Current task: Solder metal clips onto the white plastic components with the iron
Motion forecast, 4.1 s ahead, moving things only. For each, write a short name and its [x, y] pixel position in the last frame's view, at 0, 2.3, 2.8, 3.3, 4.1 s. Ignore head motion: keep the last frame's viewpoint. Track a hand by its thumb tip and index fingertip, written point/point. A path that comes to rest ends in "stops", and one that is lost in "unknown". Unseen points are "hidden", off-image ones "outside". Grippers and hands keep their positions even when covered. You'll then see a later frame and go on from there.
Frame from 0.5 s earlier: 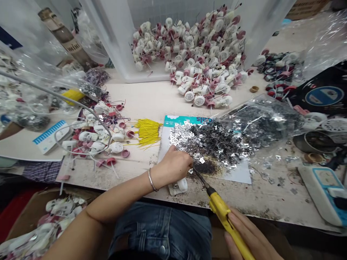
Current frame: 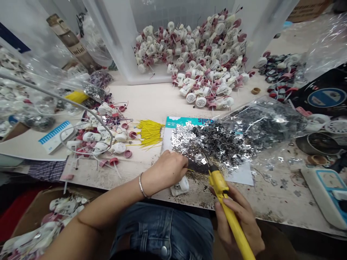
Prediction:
yellow soldering iron: [224, 199] [214, 213] [217, 215] [218, 205] [218, 190]
white plastic component with pink cap: [181, 186] [181, 186] [181, 186] [181, 186] [193, 185]
left hand: [184, 166]/[182, 172] [184, 165]/[183, 169] [184, 165]/[182, 171] [185, 172]/[184, 177] [161, 175]/[162, 176]
right hand: [218, 204]/[222, 201] [219, 225]/[216, 212] [220, 228]/[218, 217] unknown

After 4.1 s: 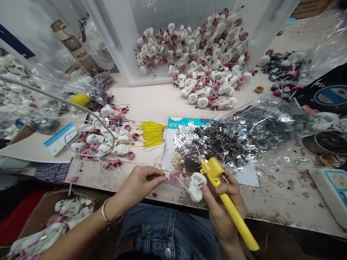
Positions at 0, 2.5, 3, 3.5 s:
yellow soldering iron: [222, 191] hidden hidden [218, 203]
white plastic component with pink cap: [196, 186] [189, 181] stops
left hand: [164, 177]/[165, 177] [182, 186]/[179, 193] stops

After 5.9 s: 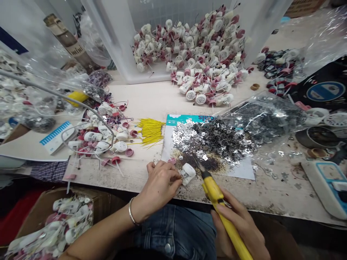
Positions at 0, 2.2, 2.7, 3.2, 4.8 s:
white plastic component with pink cap: hidden hidden [194, 62] [182, 171] [184, 175]
left hand: [181, 180]/[182, 184] [184, 110]/[183, 106] [190, 70]/[191, 59] [175, 162]/[190, 171] [177, 179]/[179, 180]

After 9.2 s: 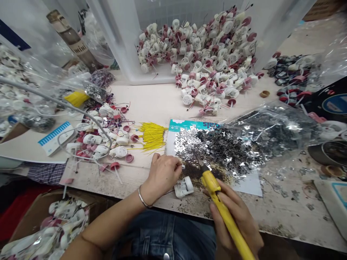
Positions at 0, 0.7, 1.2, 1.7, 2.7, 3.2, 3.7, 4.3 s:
yellow soldering iron: [218, 198] [250, 206] [263, 219] [251, 234] [242, 236] [241, 232] [250, 228] [214, 206]
white plastic component with pink cap: [184, 187] [184, 187] [184, 187] [184, 187] [184, 187] [184, 187] [184, 187] [194, 199]
short yellow wire: hidden [158, 140] [215, 153] [203, 178] hidden hidden [202, 178] [200, 180]
left hand: [179, 166]/[179, 171] [159, 146]/[161, 148] [212, 158]/[210, 163] [201, 179]/[199, 185] [202, 175]/[198, 181] [203, 175]/[200, 180] [199, 179]/[196, 184] [195, 181]/[203, 180]
right hand: [213, 206]/[211, 197] [232, 201]/[237, 217] [246, 218]/[252, 237] [251, 250]/[257, 245] [247, 252]/[248, 242] [247, 250]/[247, 240] [238, 235]/[246, 236] [205, 201]/[207, 209]

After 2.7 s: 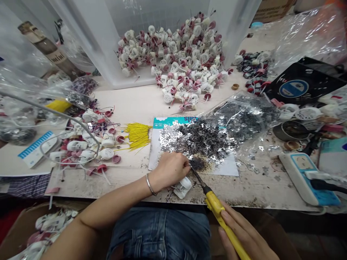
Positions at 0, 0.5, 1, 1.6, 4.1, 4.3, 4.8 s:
yellow soldering iron: [218, 211] [217, 208] [225, 203] [194, 190] [203, 197] [188, 186] [204, 171]
white plastic component with pink cap: [183, 187] [183, 187] [183, 187] [177, 187] [178, 178] [177, 178] [111, 183]
short yellow wire: hidden hidden [185, 167] [176, 167] hidden hidden hidden
left hand: [185, 166]/[183, 172] [187, 165]/[184, 171] [182, 169]/[180, 174] [172, 168]/[178, 166] [167, 184]/[170, 190] [169, 185]/[170, 187] [108, 193]/[109, 172]
right hand: [224, 224]/[221, 213] [223, 223]/[219, 211] [217, 212]/[220, 209] [187, 187]/[188, 193] [196, 203]/[196, 212] [181, 186]/[182, 192] [197, 169]/[195, 171]

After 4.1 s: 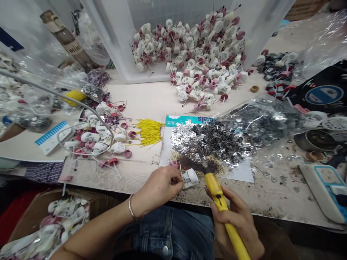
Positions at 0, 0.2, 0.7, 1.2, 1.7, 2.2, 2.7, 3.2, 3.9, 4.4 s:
yellow soldering iron: [219, 200] [202, 187] [220, 174] [212, 165] [229, 181] [224, 178] [237, 185] [218, 181] [198, 174] [215, 186]
white plastic component with pink cap: [189, 178] [189, 178] [123, 177] hidden hidden hidden hidden hidden hidden hidden
white plastic component with pink cap: hidden hidden hidden hidden hidden hidden [194, 91] [190, 182] [187, 171] [188, 173]
left hand: [179, 183]/[182, 189] [180, 184]/[182, 187] [122, 186]/[124, 166] [126, 185]/[126, 175] [195, 121]/[196, 120] [207, 105]/[213, 98] [196, 109]/[205, 87] [183, 190]/[195, 163] [154, 177]/[153, 173] [166, 184]/[166, 187]
right hand: [210, 206]/[212, 214] [194, 186]/[196, 193] [211, 171]/[210, 173] [207, 171]/[202, 164] [218, 184]/[221, 194] [215, 184]/[218, 191] [224, 191]/[235, 209] [199, 179]/[211, 187] [187, 176]/[192, 177] [203, 187]/[209, 199]

